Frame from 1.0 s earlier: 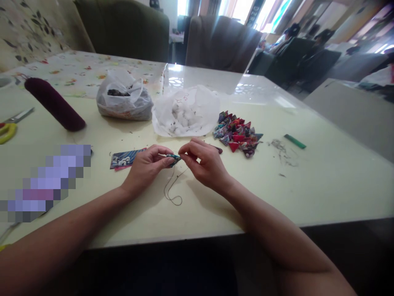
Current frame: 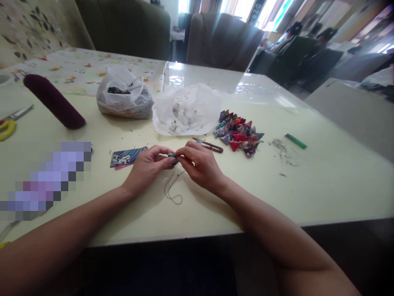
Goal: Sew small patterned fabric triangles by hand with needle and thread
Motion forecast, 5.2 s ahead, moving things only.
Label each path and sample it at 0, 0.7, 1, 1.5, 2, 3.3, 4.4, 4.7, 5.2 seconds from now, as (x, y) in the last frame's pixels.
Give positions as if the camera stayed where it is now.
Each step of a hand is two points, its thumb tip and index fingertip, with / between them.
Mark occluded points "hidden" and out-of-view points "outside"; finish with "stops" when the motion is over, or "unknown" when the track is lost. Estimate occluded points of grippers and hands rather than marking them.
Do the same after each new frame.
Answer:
left hand: (180, 158)/(175, 154) (180, 160)/(176, 156) (182, 160)/(177, 160) (176, 155)/(172, 156) (176, 155)/(175, 156) (171, 151)/(167, 150) (176, 156)/(172, 157) (176, 156)/(171, 157) (172, 155)/(172, 156)
right hand: (179, 156)/(176, 160) (180, 157)/(178, 161) (179, 157)/(179, 163) (179, 154)/(177, 156) (180, 154)/(181, 159) (184, 153)/(175, 150) (184, 156)/(184, 164) (183, 155)/(182, 163) (182, 154)/(181, 160)

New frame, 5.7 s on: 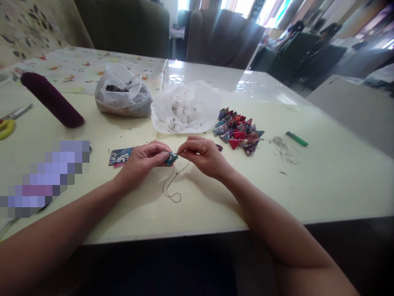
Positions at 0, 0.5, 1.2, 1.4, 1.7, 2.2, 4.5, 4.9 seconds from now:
small teal patterned fabric triangle: (171, 159) (172, 162) (171, 161) (171, 162) (167, 152) (161, 145) (161, 145) (167, 152)
sewing needle with dark thread: (177, 155) (175, 157) (174, 156) (172, 157) (179, 146) (191, 137) (312, 216) (182, 147)
left hand: (170, 154)/(172, 156) (171, 157)/(172, 158) (172, 156)/(172, 157) (173, 158)/(173, 159) (167, 149)/(166, 151) (161, 142)/(159, 144) (161, 141)/(159, 143) (167, 148)/(165, 148)
right hand: (179, 153)/(178, 157) (176, 156)/(175, 159) (177, 153)/(177, 160) (176, 155)/(177, 160) (181, 146)/(182, 148) (195, 135)/(193, 140) outside/(390, 204) (182, 148)/(182, 148)

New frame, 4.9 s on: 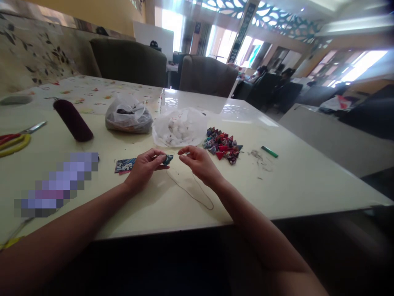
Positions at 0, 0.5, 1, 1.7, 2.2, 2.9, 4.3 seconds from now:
small teal patterned fabric triangle: (167, 160) (168, 161) (170, 161) (170, 162) (169, 162) (170, 163) (170, 168)
sewing needle with dark thread: (179, 155) (172, 158) (178, 155) (175, 160) (174, 159) (174, 160) (173, 164)
left hand: (168, 156)/(166, 156) (170, 157)/(167, 159) (170, 158)/(167, 159) (170, 159)/(167, 160) (170, 159)/(166, 161) (171, 160)/(168, 162) (171, 163)/(170, 165)
right hand: (178, 156)/(179, 157) (171, 156)/(173, 161) (178, 153)/(178, 156) (176, 159)/(176, 164) (177, 159)/(177, 165) (176, 159)/(177, 166) (174, 162)/(173, 166)

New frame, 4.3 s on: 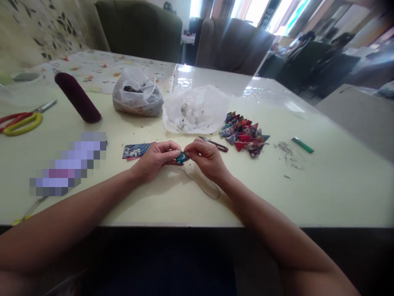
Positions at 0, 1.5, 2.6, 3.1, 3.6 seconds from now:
small teal patterned fabric triangle: (181, 158) (180, 157) (166, 140) (176, 144) (175, 146)
sewing needle with dark thread: (185, 154) (182, 153) hidden (215, 158) (181, 145)
left hand: (182, 152)/(181, 155) (185, 154)/(180, 160) (168, 136)/(164, 138) (175, 140)/(173, 141) (175, 142)/(174, 144)

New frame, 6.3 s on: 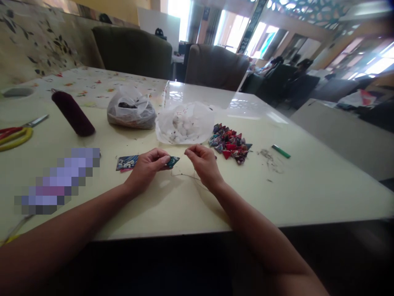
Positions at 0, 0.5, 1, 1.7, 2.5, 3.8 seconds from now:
sewing needle with dark thread: (184, 154) (180, 162) stops
left hand: (172, 157)/(170, 160) (177, 163)/(175, 164) (175, 161)/(172, 162) (174, 161)/(172, 163) (175, 163)/(174, 166) (178, 164)/(174, 166)
right hand: (185, 150)/(187, 156) (179, 161)/(181, 166) stops

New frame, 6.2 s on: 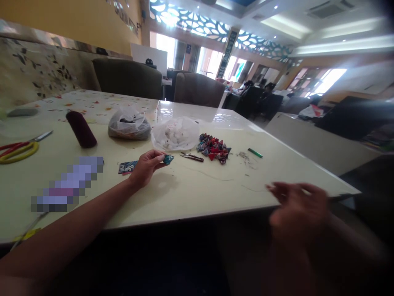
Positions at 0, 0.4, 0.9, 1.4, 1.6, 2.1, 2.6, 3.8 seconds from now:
small teal patterned fabric triangle: (167, 160) (176, 174) (172, 167) stops
sewing needle with dark thread: hidden (178, 170) (181, 157) (177, 165) stops
left hand: (166, 156)/(163, 158) (177, 170)/(175, 171) (172, 163)/(170, 163) stops

